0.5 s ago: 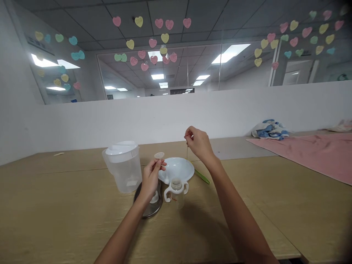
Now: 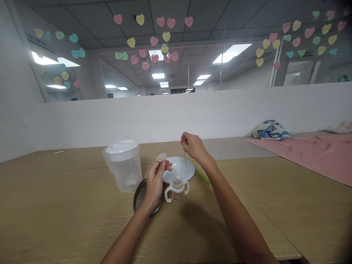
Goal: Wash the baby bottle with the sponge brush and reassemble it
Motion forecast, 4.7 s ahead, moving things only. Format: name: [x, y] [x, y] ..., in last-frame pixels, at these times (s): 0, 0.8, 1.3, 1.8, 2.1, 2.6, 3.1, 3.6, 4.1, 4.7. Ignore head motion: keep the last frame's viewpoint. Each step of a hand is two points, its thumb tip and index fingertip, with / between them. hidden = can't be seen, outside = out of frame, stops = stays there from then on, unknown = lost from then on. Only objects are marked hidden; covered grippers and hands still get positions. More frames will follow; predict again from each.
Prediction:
thin wire cleaning brush: [185, 158] [183, 163] [178, 164] [175, 167] [170, 173] stops
clear bottle straw with disc top: [163, 159] [162, 164] [176, 180] [176, 185] [176, 185] [176, 185] [176, 185] hidden hidden hidden
white collar with nipple: [152, 197] [152, 197] [152, 197] [152, 197] [153, 194] [163, 163] [160, 159] [179, 169] [169, 184] [171, 183]
left hand: [165, 163]/[168, 163] [164, 166]/[168, 166] [174, 180]/[178, 183] [156, 182]/[160, 181] [153, 187]/[154, 191] [164, 160]/[163, 162] [161, 160]/[161, 159] [183, 195]/[173, 169] [179, 192]/[171, 173] [177, 190]/[175, 179]
right hand: [185, 142]/[182, 143] [185, 150]/[180, 150] [190, 162]/[184, 157] [192, 168]/[186, 163] [186, 161]/[183, 158] [161, 171]/[152, 145] [162, 162]/[151, 147] [174, 167]/[179, 163] [175, 182]/[171, 170] [180, 178]/[174, 172]

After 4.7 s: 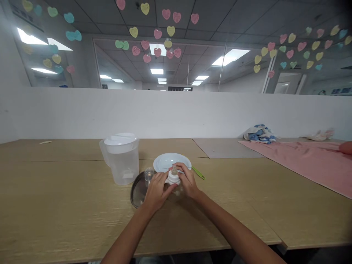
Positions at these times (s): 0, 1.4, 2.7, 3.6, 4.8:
clear bottle cap: [149, 175] [149, 175] [149, 175] [149, 175] [175, 171]
left hand: [175, 183]/[173, 173] [177, 187]/[172, 172] [176, 186]/[171, 176] [173, 188]/[169, 175] [168, 182]/[169, 174]
right hand: [178, 173]/[173, 166] [177, 166]/[177, 161] [181, 174]/[179, 165] [171, 178]/[173, 175] [170, 179]/[180, 160]

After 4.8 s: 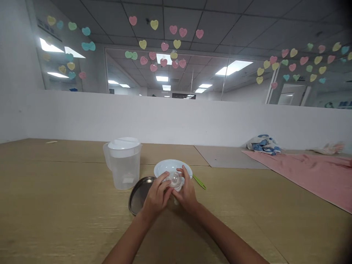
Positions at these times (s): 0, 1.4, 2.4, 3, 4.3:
left hand: [168, 189]/[169, 181] [171, 191]/[168, 173] [172, 191]/[169, 173] [171, 190]/[169, 174] [175, 196]/[168, 173]
right hand: [170, 186]/[181, 167] [171, 184]/[178, 172] [170, 184]/[174, 172] stops

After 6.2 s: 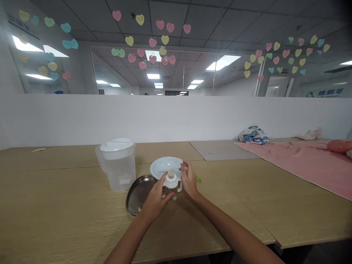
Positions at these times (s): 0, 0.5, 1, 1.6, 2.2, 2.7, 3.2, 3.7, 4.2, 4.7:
white collar with nipple: [171, 179] [171, 178] [170, 178] [171, 177] [170, 177] [187, 162] [191, 159] [178, 167] stops
right hand: [183, 166]/[182, 162] [171, 180]/[174, 167] [180, 172]/[177, 162] [178, 173]/[175, 165] [168, 182]/[168, 173] [183, 166]/[187, 158] [187, 160]/[190, 157] [176, 169]/[176, 164] stops

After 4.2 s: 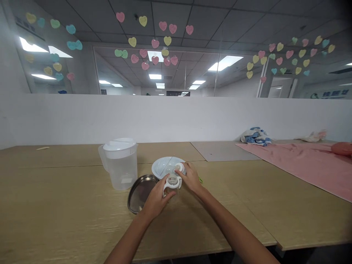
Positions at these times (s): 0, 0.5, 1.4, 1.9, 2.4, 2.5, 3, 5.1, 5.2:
white collar with nipple: [179, 169] [179, 168] [187, 166] [190, 165] [191, 165] [190, 165] [184, 169] hidden hidden
translucent pitcher with white lid: [121, 164] [121, 164] [121, 164] [121, 164] [121, 164] [121, 164] [121, 164] [138, 156] [139, 157]
left hand: [173, 191]/[169, 175] [174, 191]/[170, 174] [173, 191]/[170, 175] [173, 191]/[170, 175] [173, 191]/[170, 175] [173, 191]/[169, 175] [174, 191]/[169, 175] [139, 171]/[114, 162] unknown
right hand: [176, 170]/[178, 165] [177, 170]/[179, 164] [186, 164]/[184, 165] [188, 161]/[187, 164] [186, 162]/[185, 164] [185, 162]/[184, 161] [178, 168]/[180, 163] [175, 179]/[172, 170] [175, 180]/[172, 171]

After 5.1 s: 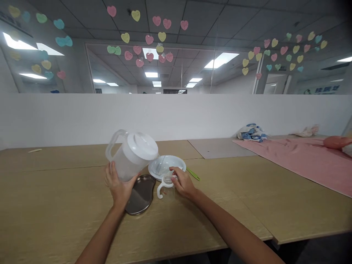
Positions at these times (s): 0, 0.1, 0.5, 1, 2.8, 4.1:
translucent pitcher with white lid: [134, 155] [134, 156] [135, 160] [137, 161] [124, 162] [140, 164]
right hand: [172, 177]/[169, 169] [172, 179]/[168, 170] [171, 182]/[166, 174] [168, 184]/[165, 176] [171, 182]/[166, 174] [171, 176]/[170, 173]

